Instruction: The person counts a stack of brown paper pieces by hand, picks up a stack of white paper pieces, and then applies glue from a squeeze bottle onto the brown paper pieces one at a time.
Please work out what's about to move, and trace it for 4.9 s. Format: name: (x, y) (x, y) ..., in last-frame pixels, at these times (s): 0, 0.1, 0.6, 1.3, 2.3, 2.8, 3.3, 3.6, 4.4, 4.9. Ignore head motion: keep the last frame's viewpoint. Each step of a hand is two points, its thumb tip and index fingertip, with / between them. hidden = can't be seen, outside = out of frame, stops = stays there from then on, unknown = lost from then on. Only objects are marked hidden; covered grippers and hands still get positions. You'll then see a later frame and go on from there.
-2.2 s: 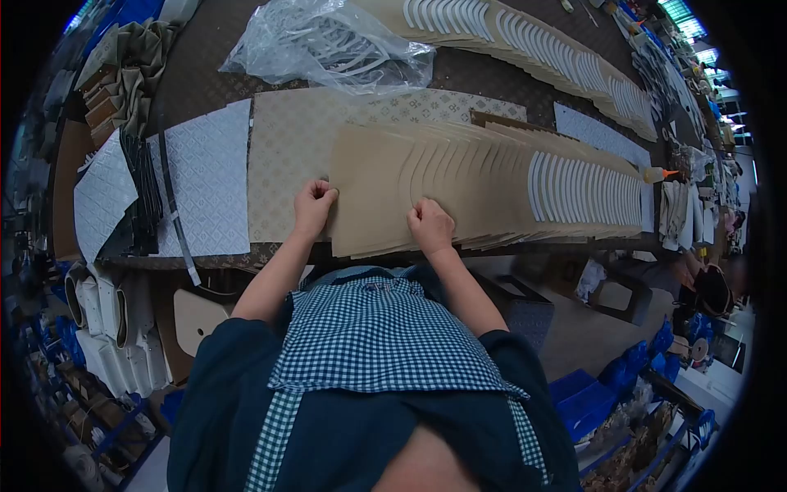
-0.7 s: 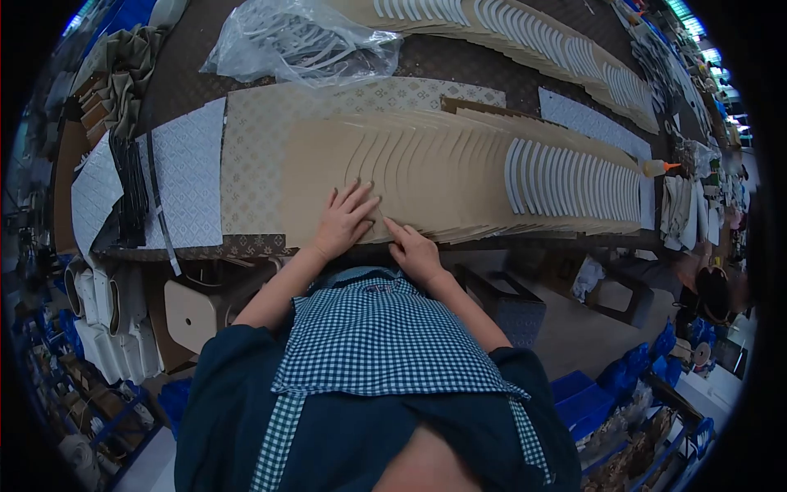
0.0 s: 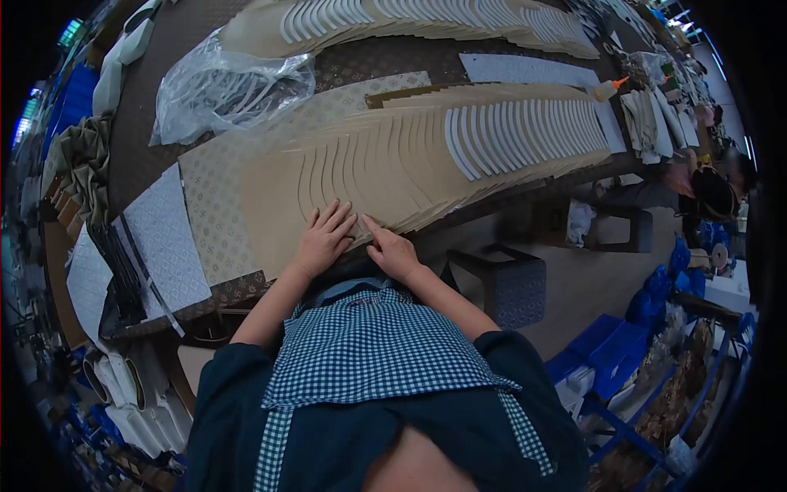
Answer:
stack of brown paper pieces with white backs: hidden hidden hidden hidden (660, 124) (660, 124) (660, 124) (665, 124) (665, 121) (679, 123)
left hand: (348, 243)/(354, 216) (347, 243)/(354, 217) (369, 238)/(378, 208) (421, 226)/(435, 194) (416, 231)/(428, 190) (435, 214)/(435, 176) (516, 169)/(510, 152) (559, 153)/(556, 141) (568, 146)/(568, 139) (566, 142)/(563, 137)
right hand: (370, 250)/(366, 215) (369, 249)/(367, 213) (421, 227)/(439, 199) (438, 230)/(440, 194) (452, 221)/(454, 194) (484, 199)/(482, 185) (638, 153)/(644, 152) (651, 136)/(663, 134) (664, 136)/(665, 136) (689, 135)/(691, 135)

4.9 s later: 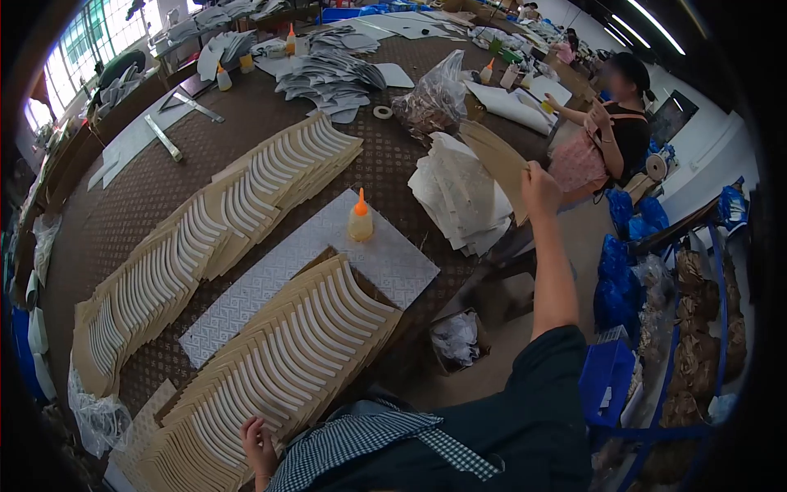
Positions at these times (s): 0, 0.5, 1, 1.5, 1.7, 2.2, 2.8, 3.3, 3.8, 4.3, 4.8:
stack of brown paper pieces with white backs: (498, 162) (381, 399) outside outside outside outside outside outside outside outside outside
left hand: (264, 426)/(261, 419) (305, 432)/(282, 400) outside outside outside outside outside outside outside outside outside
right hand: (524, 171)/(527, 167) (439, 395)/(433, 380) outside outside/(245, 490) outside/(232, 487) outside outside outside outside outside outside

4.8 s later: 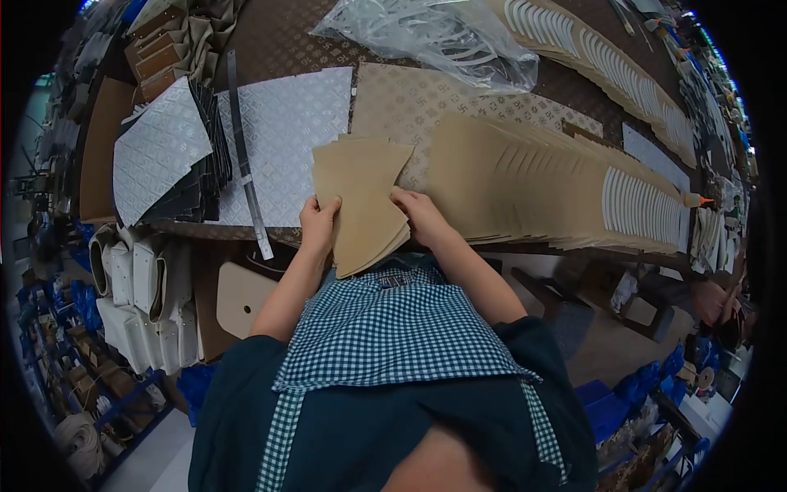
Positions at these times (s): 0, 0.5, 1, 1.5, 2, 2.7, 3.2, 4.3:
stack of brown paper pieces with white backs: (363, 203) (365, 203) (395, 191) (441, 181) (441, 181) (437, 178) (436, 178) (428, 173)
left hand: (337, 197)/(333, 195) (338, 199)/(338, 198) (369, 184)/(364, 179) (418, 170)/(410, 164) (418, 172)/(410, 167) (410, 165)/(406, 159) (408, 165)/(401, 160) (394, 159)/(387, 152)
right hand: (392, 191)/(383, 200) (395, 190)/(380, 192) (429, 196)/(428, 197) (477, 186)/(480, 189) (478, 188)/(481, 191) (478, 187)/(482, 191) (483, 192)/(482, 184) (473, 204)/(470, 191)

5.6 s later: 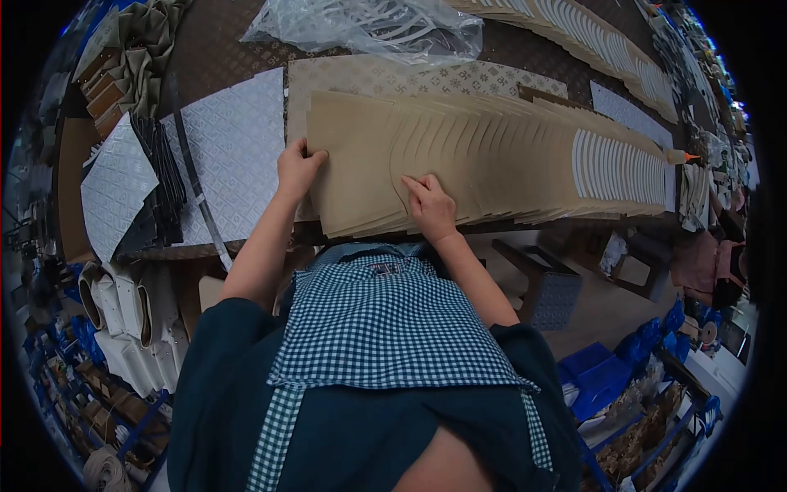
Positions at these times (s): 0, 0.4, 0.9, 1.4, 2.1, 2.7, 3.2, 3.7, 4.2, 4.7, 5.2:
stack of brown paper pieces with white backs: (357, 162) (351, 163) (344, 164) (335, 163) (331, 164) (329, 167) (325, 162) stops
left hand: (322, 154)/(316, 146) (312, 155)/(310, 148) (309, 151)/(305, 144) (296, 153)/(294, 145) (293, 146)/(291, 144) (292, 160)/(294, 159) (285, 157)/(276, 139) (353, 211)/(362, 181) (399, 237)/(419, 211) (454, 209)/(462, 177) (450, 207)/(457, 179)
right hand: (412, 194)/(406, 182) (412, 193)/(406, 180) (411, 193)/(406, 181) (410, 193)/(405, 181) (411, 193)/(405, 181) (410, 191)/(406, 181) (413, 195)/(409, 181) (432, 221)/(432, 208) (440, 235)/(440, 221) (495, 325)/(495, 322) (500, 344)/(497, 342)

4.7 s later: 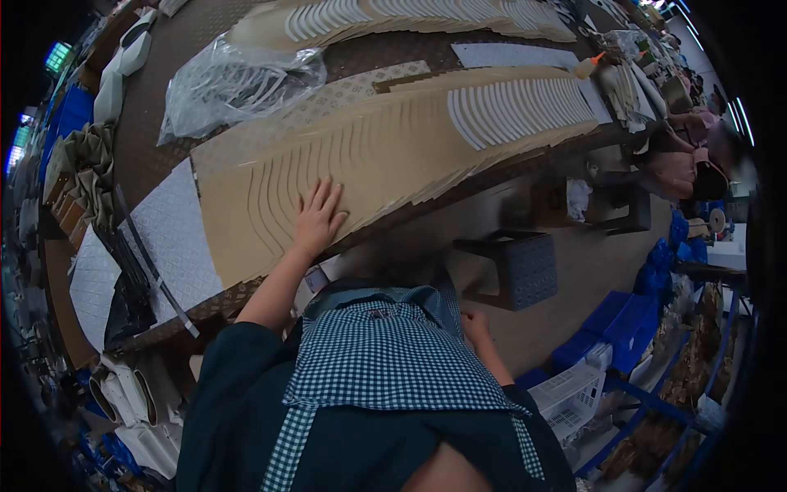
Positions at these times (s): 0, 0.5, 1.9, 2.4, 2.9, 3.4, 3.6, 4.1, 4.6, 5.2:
left hand: (345, 216)/(337, 185) (341, 216)/(337, 189) (369, 157)/(364, 139) (368, 157)/(365, 138) (376, 152)/(370, 135) (503, 86)/(500, 79) (549, 105)/(549, 105) (563, 122)/(564, 126) (559, 143)/(560, 145) (578, 137)/(576, 138)
right hand: (461, 315)/(462, 312) (477, 333)/(476, 332) (533, 258)/(531, 259) (530, 227)/(528, 228) (521, 211)/(520, 213) (543, 186)/(541, 189) (563, 189)/(562, 192) (576, 194)/(574, 197) (556, 218)/(554, 221) (656, 289)/(652, 290)

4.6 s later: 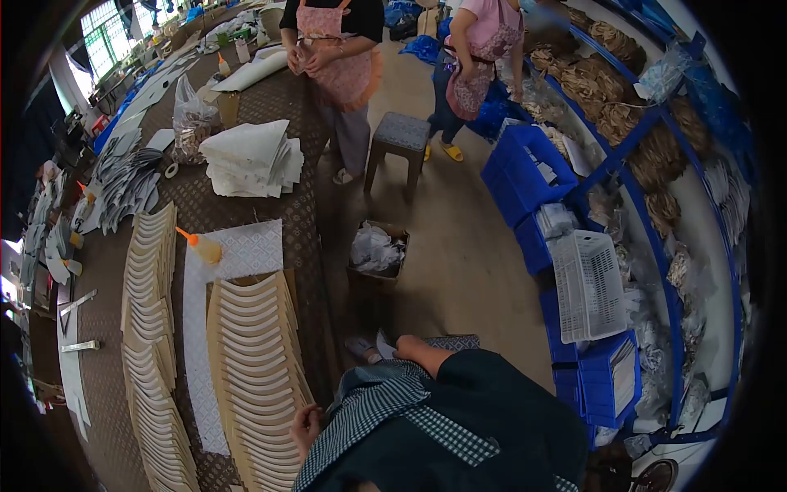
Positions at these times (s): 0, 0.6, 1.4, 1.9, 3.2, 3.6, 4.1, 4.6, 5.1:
stack of brown paper pieces with white backs: (250, 149) (250, 149) (250, 149) (244, 138) (243, 140) (240, 139) (241, 139) (234, 171) (280, 356)
left hand: (312, 411)/(314, 406) (304, 388)/(305, 384) (290, 368)/(290, 363) (277, 367)/(278, 362) (274, 366)/(274, 361) (275, 371)/(274, 367) (279, 370)/(277, 365) (249, 356)/(227, 349) (291, 385)/(261, 362)
right hand: (395, 355)/(398, 353) (523, 205)/(520, 208) (273, 165)/(272, 147) (255, 158)/(249, 142) (255, 156)/(242, 145) (255, 148)/(243, 139) (253, 150)/(247, 141) (245, 139)/(233, 131) (258, 356)/(241, 360)

